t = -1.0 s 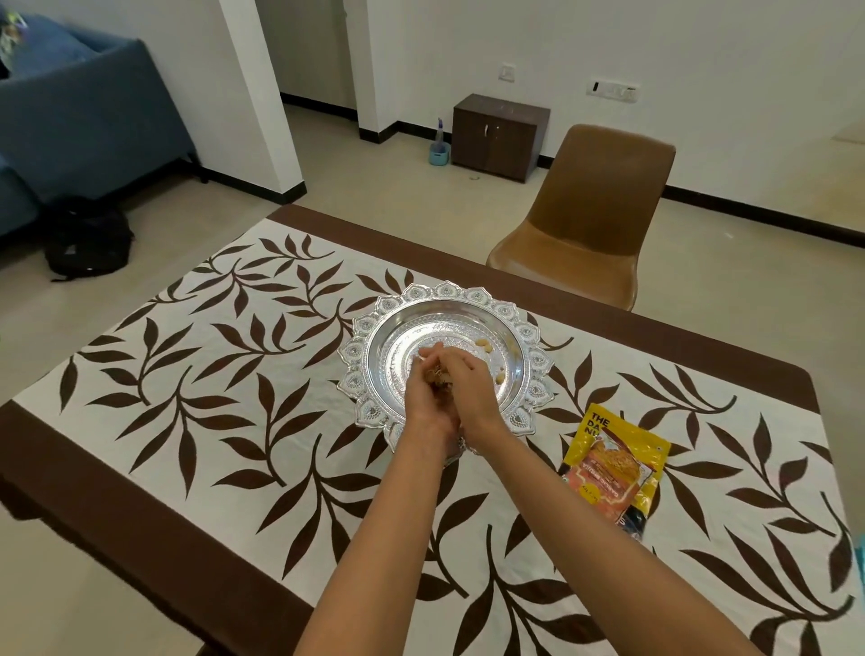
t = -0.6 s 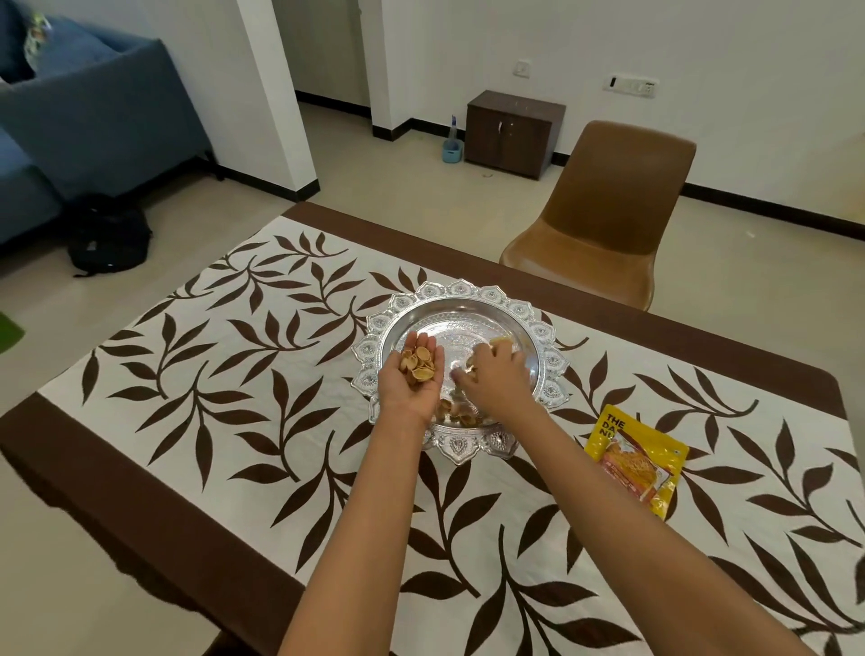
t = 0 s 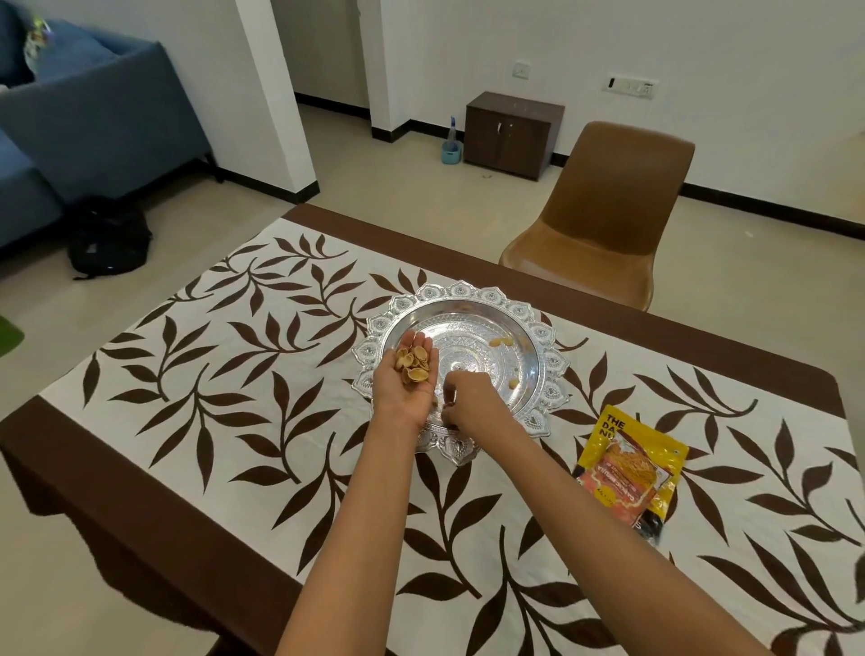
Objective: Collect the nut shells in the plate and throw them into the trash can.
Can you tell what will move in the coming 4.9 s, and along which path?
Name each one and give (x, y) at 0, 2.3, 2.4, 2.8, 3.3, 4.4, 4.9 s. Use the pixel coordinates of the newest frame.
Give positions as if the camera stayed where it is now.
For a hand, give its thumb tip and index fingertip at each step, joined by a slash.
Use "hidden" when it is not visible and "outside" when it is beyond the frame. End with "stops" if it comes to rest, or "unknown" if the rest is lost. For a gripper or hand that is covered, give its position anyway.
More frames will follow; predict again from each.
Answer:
large handful of nut shells: (412, 363) hidden hidden hidden outside outside hidden

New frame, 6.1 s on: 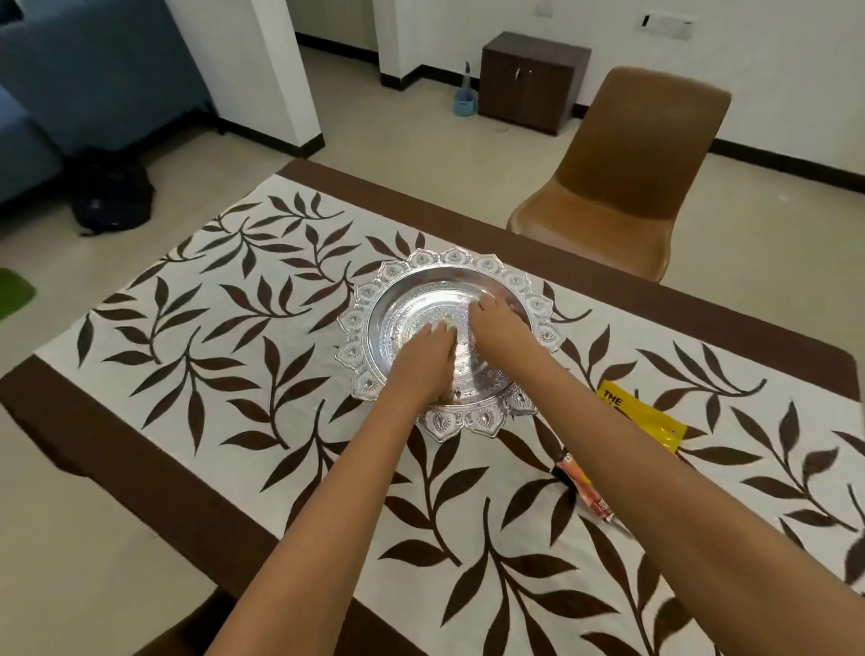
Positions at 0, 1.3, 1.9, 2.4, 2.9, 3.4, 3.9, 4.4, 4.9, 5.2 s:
small handful of nut shells: hidden hidden hidden (495, 351) hidden hidden hidden hidden hidden (467, 366)
left hand: (445, 355)/(449, 343) (374, 374)/(385, 354) (375, 371)/(389, 351) (431, 377)/(434, 371) (434, 379)/(437, 379) (380, 340)/(388, 340) (371, 357)/(382, 353) (376, 365)/(384, 355) (376, 362)/(384, 353) (385, 365)/(395, 360)
right hand: (486, 324)/(478, 306) (399, 393)/(397, 375) (420, 377)/(420, 378) (483, 321)/(486, 338) (467, 371)/(458, 374) (443, 400)/(445, 400) (432, 394)/(431, 394) (405, 387)/(401, 382) (419, 400)/(412, 394) (452, 361)/(443, 348)

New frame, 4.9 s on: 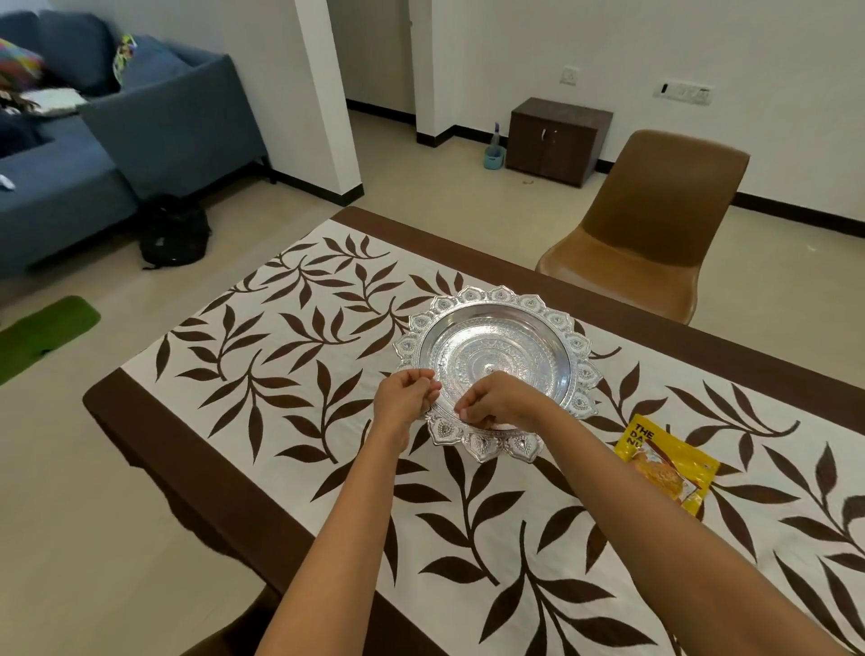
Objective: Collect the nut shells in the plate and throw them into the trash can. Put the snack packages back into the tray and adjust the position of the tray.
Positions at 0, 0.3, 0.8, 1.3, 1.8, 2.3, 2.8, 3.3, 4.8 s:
small handful of nut shells: hidden (509, 389) (542, 381) (542, 396) (523, 403) (691, 515) outside outside hidden
few nut shells: hidden hidden hidden hidden (466, 383) (633, 492) outside outside hidden
left hand: (427, 382)/(434, 375) (435, 385)/(444, 381) (493, 410)/(491, 412) (478, 379)/(480, 386) (468, 372)/(485, 368) (636, 457)/(666, 477) outside outside (716, 623)/outside
right hand: (465, 418)/(458, 412) (495, 384)/(487, 372) (529, 363)/(527, 366) (519, 377)/(522, 373) (513, 375)/(506, 375) (701, 487)/(673, 478) outside outside outside

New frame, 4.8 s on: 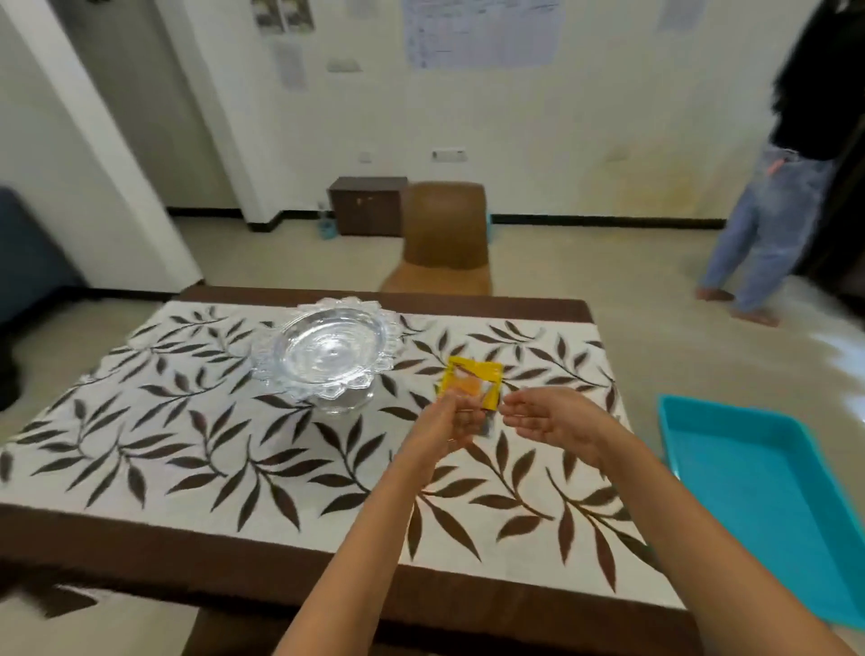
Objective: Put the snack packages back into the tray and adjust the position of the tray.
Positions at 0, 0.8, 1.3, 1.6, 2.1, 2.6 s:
orange snack packet: (465, 391) (465, 391) (467, 396) (432, 333) (305, 350) (293, 347)
yellow almond packet: (474, 383) (474, 383) (476, 390) (486, 342) (359, 319) (342, 345)
left hand: (445, 393)/(476, 410) (435, 392)/(427, 398) (457, 398)/(456, 400) (413, 340)/(419, 339) (297, 358)/(304, 357) (290, 359)/(281, 345)
right hand: (510, 395)/(497, 402) (470, 388)/(486, 401) (484, 410)/(484, 412) (492, 342)/(489, 342) (383, 306)/(377, 307) (372, 344)/(367, 337)

